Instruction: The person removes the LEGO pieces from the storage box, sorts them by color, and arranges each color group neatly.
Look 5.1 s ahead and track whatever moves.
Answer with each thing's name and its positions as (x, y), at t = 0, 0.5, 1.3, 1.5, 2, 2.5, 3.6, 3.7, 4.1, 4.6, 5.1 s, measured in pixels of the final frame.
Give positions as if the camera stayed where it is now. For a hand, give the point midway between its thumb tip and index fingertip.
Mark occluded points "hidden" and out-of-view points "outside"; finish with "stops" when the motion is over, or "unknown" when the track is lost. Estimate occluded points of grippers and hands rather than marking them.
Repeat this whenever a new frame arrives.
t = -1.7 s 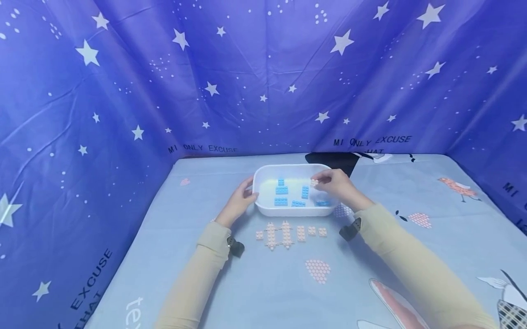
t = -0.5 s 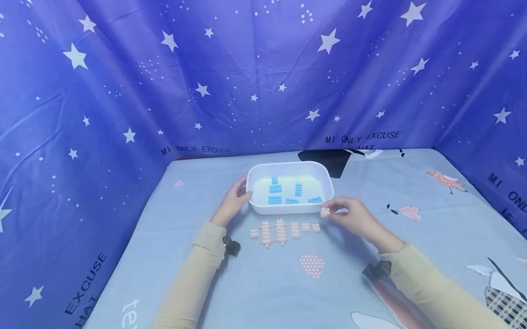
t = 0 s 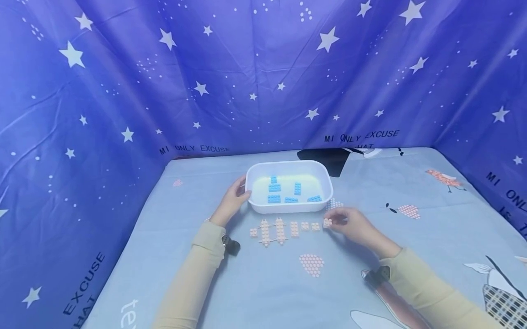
right hand: (330, 224) (329, 230) (330, 229) (331, 223) (328, 214) (301, 199) (278, 190) (277, 190) (275, 194) stops

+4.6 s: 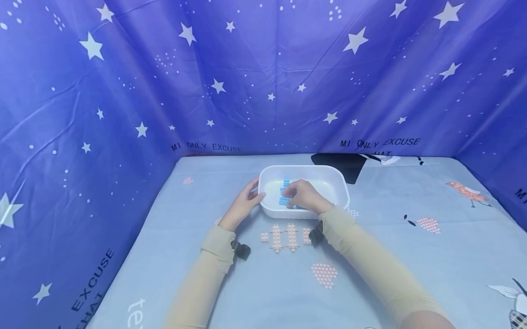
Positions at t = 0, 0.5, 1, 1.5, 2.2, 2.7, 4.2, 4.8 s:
blue rectangular brick: (285, 201) (285, 200) (284, 195) (284, 193) (284, 200) (281, 215) (264, 267) (264, 268)
right hand: (288, 201) (289, 201) (290, 196) (289, 194) (288, 201) (285, 217) (268, 269) (267, 270)

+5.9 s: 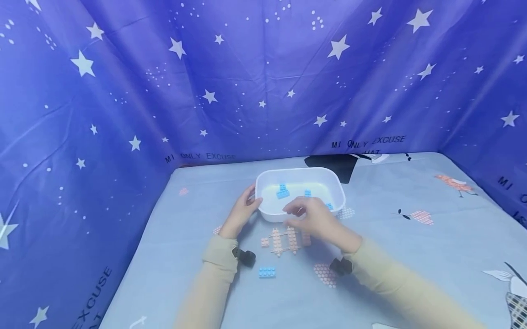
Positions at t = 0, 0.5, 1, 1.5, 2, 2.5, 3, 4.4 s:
right hand: (287, 219) (292, 197) (286, 189) (283, 190) (285, 192) (287, 197) (286, 196) (287, 191)

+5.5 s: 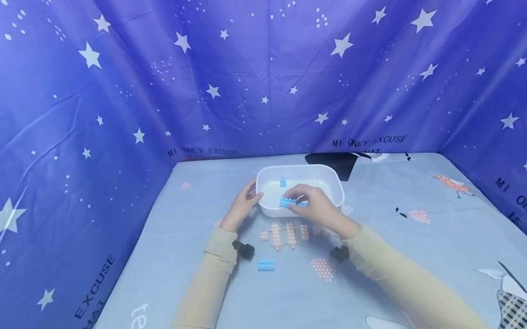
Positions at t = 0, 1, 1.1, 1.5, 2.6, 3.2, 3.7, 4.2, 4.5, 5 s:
blue rectangular brick: (287, 202) (284, 243) (284, 246) (284, 253) (284, 259) stops
right hand: (290, 203) (283, 244) (283, 248) (284, 254) (285, 261) (285, 262) (283, 254) (286, 235) (289, 222) (301, 201)

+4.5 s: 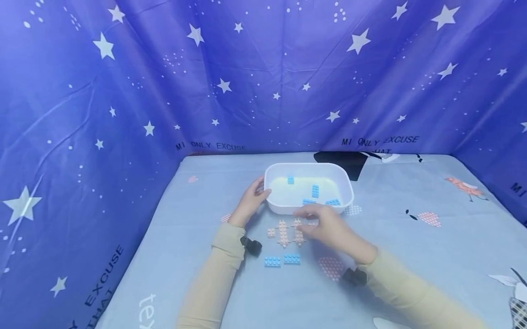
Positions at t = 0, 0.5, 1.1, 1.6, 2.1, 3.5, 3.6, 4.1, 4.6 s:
right hand: (299, 221) (311, 200) (314, 187) (314, 187) (315, 190) (315, 191) (315, 190) (320, 186) (325, 195)

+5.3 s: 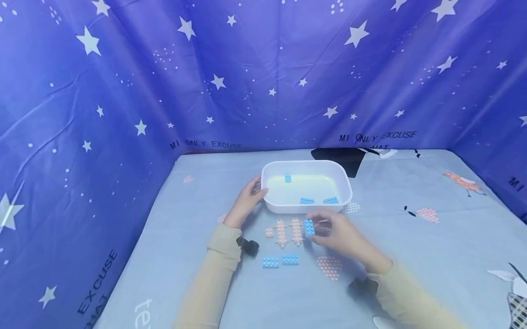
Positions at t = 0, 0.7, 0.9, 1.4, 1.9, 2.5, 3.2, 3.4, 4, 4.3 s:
blue rectangular brick: (310, 228) (309, 253) (309, 254) stops
right hand: (313, 230) (310, 255) (310, 256) (309, 258) (306, 258) (310, 243) (317, 193) (316, 195) (313, 200) (314, 202)

